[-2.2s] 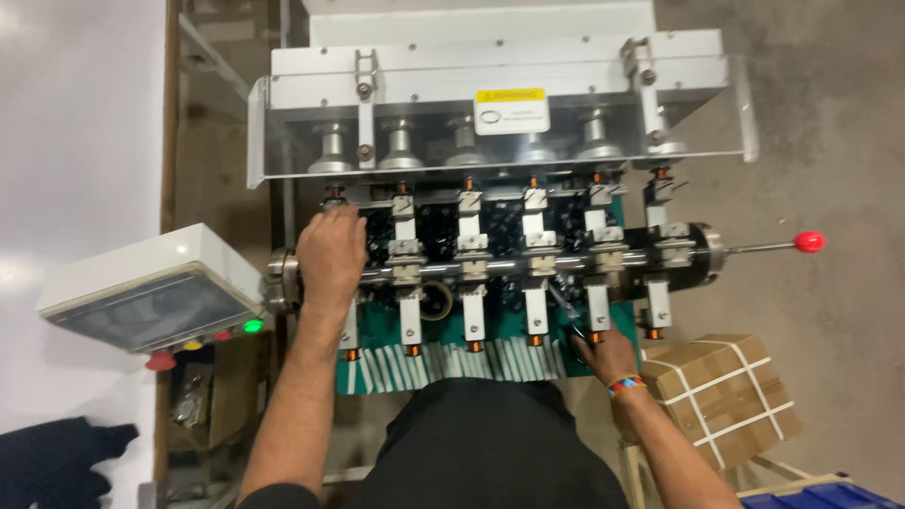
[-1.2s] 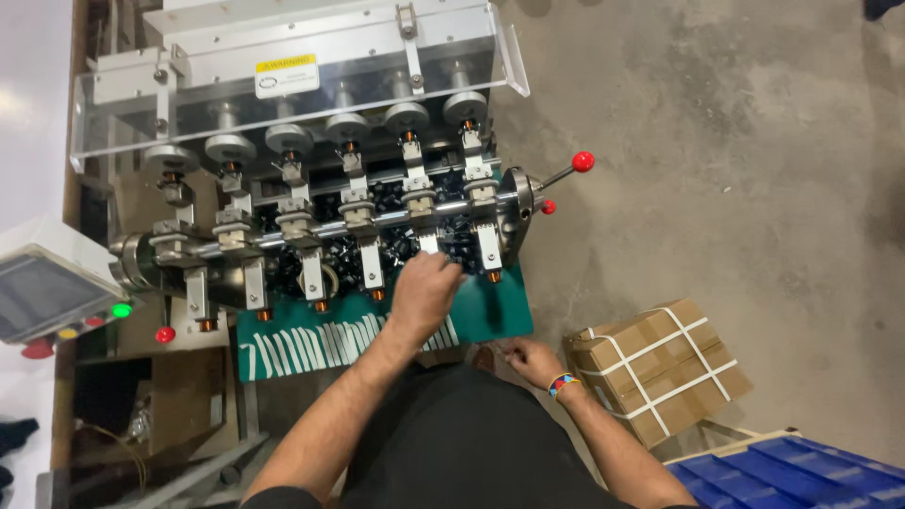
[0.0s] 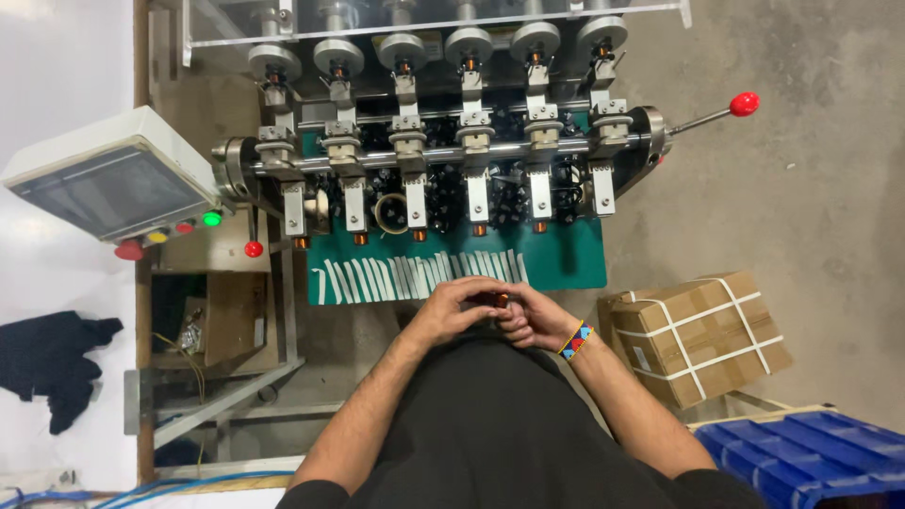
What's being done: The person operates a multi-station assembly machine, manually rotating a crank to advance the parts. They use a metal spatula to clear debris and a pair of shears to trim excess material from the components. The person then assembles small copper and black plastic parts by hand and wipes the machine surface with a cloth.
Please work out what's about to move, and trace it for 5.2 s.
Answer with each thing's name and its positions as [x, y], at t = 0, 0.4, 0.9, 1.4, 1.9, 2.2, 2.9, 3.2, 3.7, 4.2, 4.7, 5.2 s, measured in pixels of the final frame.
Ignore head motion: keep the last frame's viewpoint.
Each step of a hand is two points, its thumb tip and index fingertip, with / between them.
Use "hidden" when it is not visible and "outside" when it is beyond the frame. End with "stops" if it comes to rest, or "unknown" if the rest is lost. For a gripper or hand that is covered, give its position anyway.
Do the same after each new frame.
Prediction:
copper coil on black bobbin: [501, 300] [415, 266] [418, 269] [441, 277] [474, 279] [479, 280] [438, 276] [410, 268] [414, 289] [465, 278] [505, 281] [575, 246]
white tape strip: [522, 267] [522, 267] [522, 267] [522, 267] [522, 267] [521, 268] [454, 303] [440, 285] [431, 291] [469, 280] [498, 285] hidden
left hand: [493, 313]/[502, 288] [397, 270]/[406, 255] [405, 280]/[410, 256] [439, 286]/[437, 269] [483, 286]/[474, 266] [486, 288]/[479, 267] [428, 290]/[433, 267] [403, 277]/[406, 255] [391, 284]/[412, 281] [461, 293]/[463, 240] [519, 274]/[502, 251] [526, 207]/[539, 193]
right hand: [506, 284]/[512, 316] [432, 300]/[429, 311] [404, 299]/[405, 311] [520, 261]/[529, 245] [528, 253]/[525, 241] [518, 245]/[515, 235] [443, 289]/[451, 262] [425, 309]/[428, 309] [414, 289]/[412, 277] [473, 275]/[474, 272] [521, 288]/[517, 266] [575, 250]/[580, 238]

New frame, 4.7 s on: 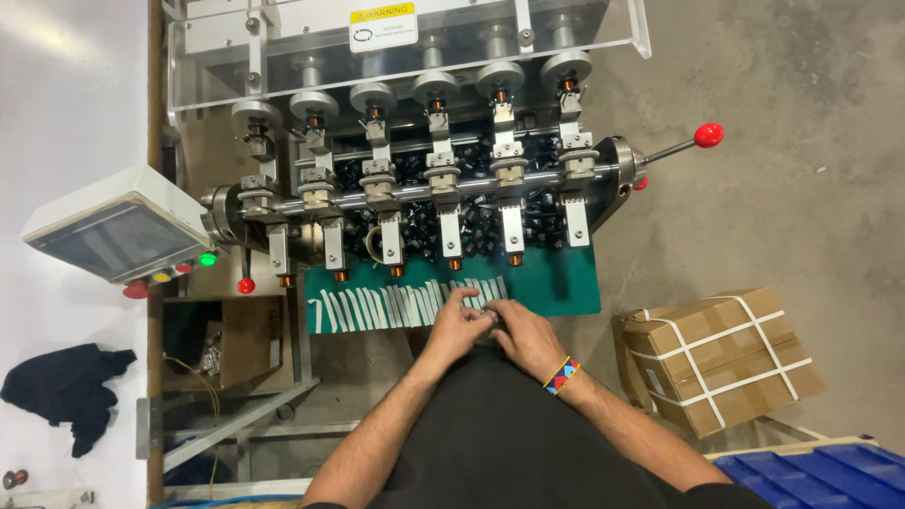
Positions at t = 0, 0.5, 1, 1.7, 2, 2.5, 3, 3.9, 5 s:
copper coil on black bobbin: [488, 317] [566, 275] [561, 272] [555, 268] stops
copper coil on black bobbin: [515, 259] [515, 259] [515, 259] [440, 327] [407, 298] [439, 295] [439, 313] [440, 317] [428, 326]
white tape strip: [488, 317] hidden hidden [556, 269] stops
white tape strip: [505, 297] [505, 297] [505, 297] [505, 297] [505, 297] [505, 297] [505, 297] [461, 315] [440, 323]
left hand: [496, 313]/[482, 287] [497, 247]/[509, 233] [505, 262]/[513, 276] [424, 345]/[437, 316] [398, 303]/[408, 286] [432, 307]/[436, 282] [441, 325]/[434, 303] [428, 333]/[431, 304] [430, 342]/[427, 295]
right hand: [494, 328]/[491, 307] [561, 281]/[567, 269] [532, 276]/[527, 262] [455, 308]/[456, 342] [417, 326]/[412, 341] [435, 327]/[438, 330] [507, 295]/[512, 277] [439, 323]/[441, 304] [439, 317]/[443, 314]

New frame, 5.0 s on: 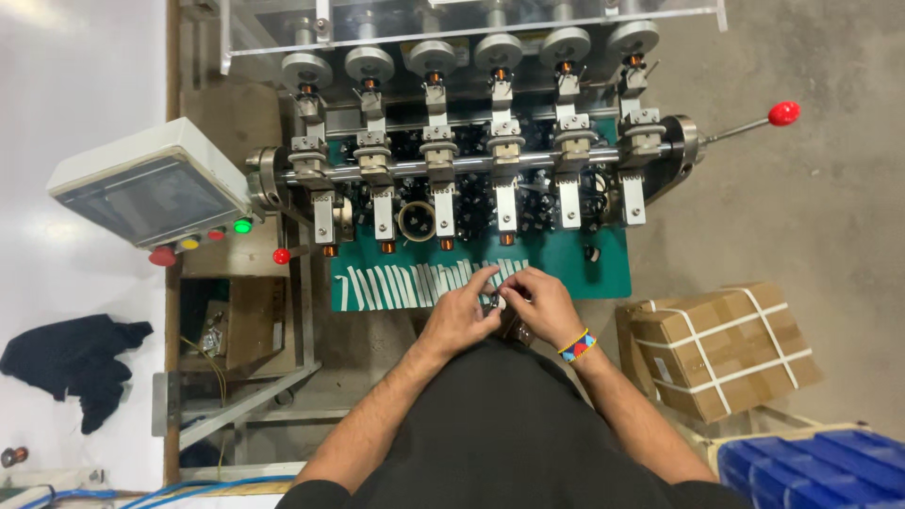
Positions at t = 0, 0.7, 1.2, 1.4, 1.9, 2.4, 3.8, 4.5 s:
copper coil on black bobbin: [493, 298] [588, 258] [570, 258] stops
copper coil on black bobbin: [508, 239] [508, 239] [508, 239] [504, 243] [469, 292] [487, 277] [463, 288] [464, 278]
white tape strip: [493, 298] [585, 258] [571, 258] stops
white tape strip: [529, 278] [529, 278] [529, 278] [529, 278] [529, 278] [529, 278] [514, 294] [483, 289]
left hand: [496, 314]/[494, 267] [536, 202]/[530, 199] [510, 250]/[510, 259] [497, 275]/[496, 271] [457, 305]/[470, 279] [488, 286]/[493, 267] [467, 300]/[459, 276] [468, 285]/[469, 261]
right hand: [504, 290]/[506, 287] [579, 260]/[578, 245] [522, 247]/[514, 237] [509, 227]/[497, 243] [483, 278]/[480, 311] [512, 303]/[507, 314] [499, 293]/[498, 290] [489, 313]/[489, 318]

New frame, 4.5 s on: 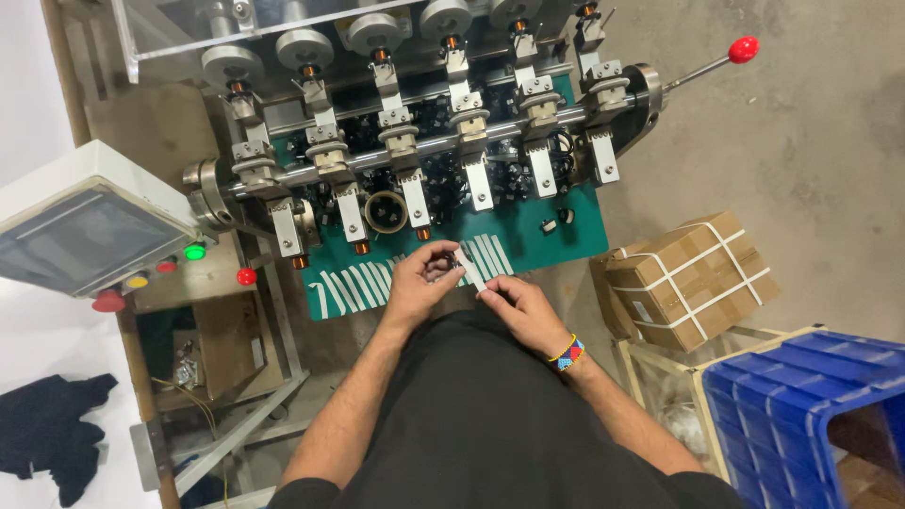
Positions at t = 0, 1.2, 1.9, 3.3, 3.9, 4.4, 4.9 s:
copper coil on black bobbin: [451, 263] [515, 284] [541, 230] stops
copper coil on black bobbin: [423, 232] [423, 232] [423, 232] [502, 274] [462, 258] [444, 276] [466, 266]
white tape strip: [471, 270] [518, 281] [543, 231] stops
white tape strip: [503, 254] [503, 254] [503, 254] [503, 254] [503, 254] [489, 249] [482, 290]
left hand: [459, 271]/[456, 245] [519, 274]/[512, 276] [390, 244]/[384, 242] [502, 285]/[499, 261] [472, 267]/[458, 248] [450, 285]/[438, 263] [464, 277]/[463, 250]
right hand: [485, 295]/[485, 299] [537, 298]/[529, 281] [492, 256]/[491, 248] [522, 261]/[519, 259] [505, 259]/[502, 239] [483, 262]/[483, 258] [477, 278]/[475, 261]

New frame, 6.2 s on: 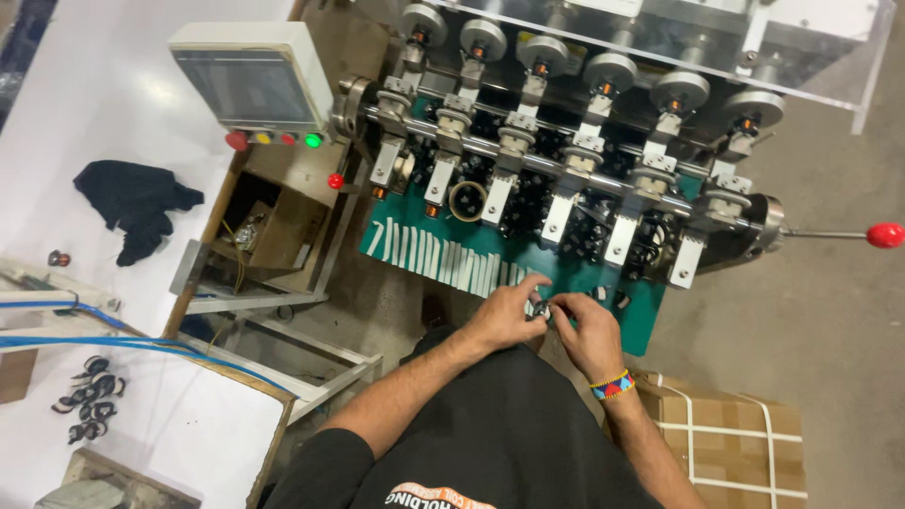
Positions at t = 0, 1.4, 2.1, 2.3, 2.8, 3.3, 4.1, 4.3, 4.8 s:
copper coil on black bobbin: [537, 308] [566, 286] stops
copper coil on black bobbin: [431, 211] [424, 231] [475, 249] [501, 298] [524, 283] [470, 284] [465, 260] [480, 263] [497, 288]
white tape strip: [537, 308] [566, 287] stops
white tape strip: [531, 292] [531, 292] [531, 292] [531, 292] [531, 292] [538, 292] [476, 291] [485, 281] [502, 292]
left hand: [546, 318]/[546, 282] [397, 251]/[403, 233] [470, 261]/[475, 239] [487, 298]/[504, 282] [518, 292]/[520, 270] [466, 295]/[467, 274] [459, 270]/[469, 249] [467, 262]/[480, 251] [492, 300]/[511, 274]
right hand: [553, 308]/[551, 299] [428, 229]/[419, 249] [481, 298]/[472, 307] [512, 294]/[508, 296] [506, 319]/[505, 330] [527, 269]/[534, 270] [470, 302]/[465, 304] [486, 302]/[487, 301] [526, 287]/[538, 266]

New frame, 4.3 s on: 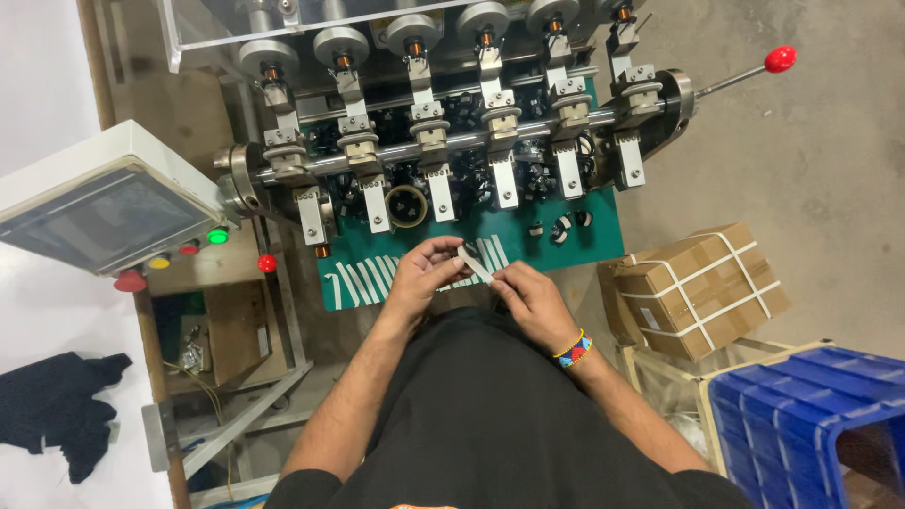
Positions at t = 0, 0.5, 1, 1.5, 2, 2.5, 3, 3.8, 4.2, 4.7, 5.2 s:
copper coil on black bobbin: [465, 253] [493, 266] [521, 263] [532, 254] [530, 239] stops
copper coil on black bobbin: [322, 250] [322, 250] [322, 250] [322, 250] [322, 250] [336, 268] [409, 254] [499, 243] [461, 271] [454, 269] [440, 268]
white tape strip: [477, 266] [497, 267] [519, 264] [530, 255] [530, 239] stops
white tape strip: [501, 252] [501, 252] [501, 252] [501, 252] [501, 252] [501, 252] [501, 252] [501, 252] [501, 252] [470, 296] [467, 285]
left hand: [459, 260]/[463, 243] [502, 281]/[504, 247] [534, 270]/[526, 248] [411, 220]/[393, 223] [292, 254]/[294, 253] [319, 285]/[308, 267] [412, 267]/[408, 242] [499, 255]/[491, 232] [467, 281]/[453, 260] [462, 281]/[452, 254] [450, 283]/[446, 257]
right hand: [499, 286]/[498, 284] [526, 252]/[525, 227] [548, 259]/[541, 247] [524, 259]/[527, 249] [419, 276]/[416, 258] [339, 254]/[340, 277] [432, 267]/[427, 294] [509, 277]/[510, 283] [504, 235]/[500, 221] [482, 284]/[478, 271] [472, 302]/[472, 308]

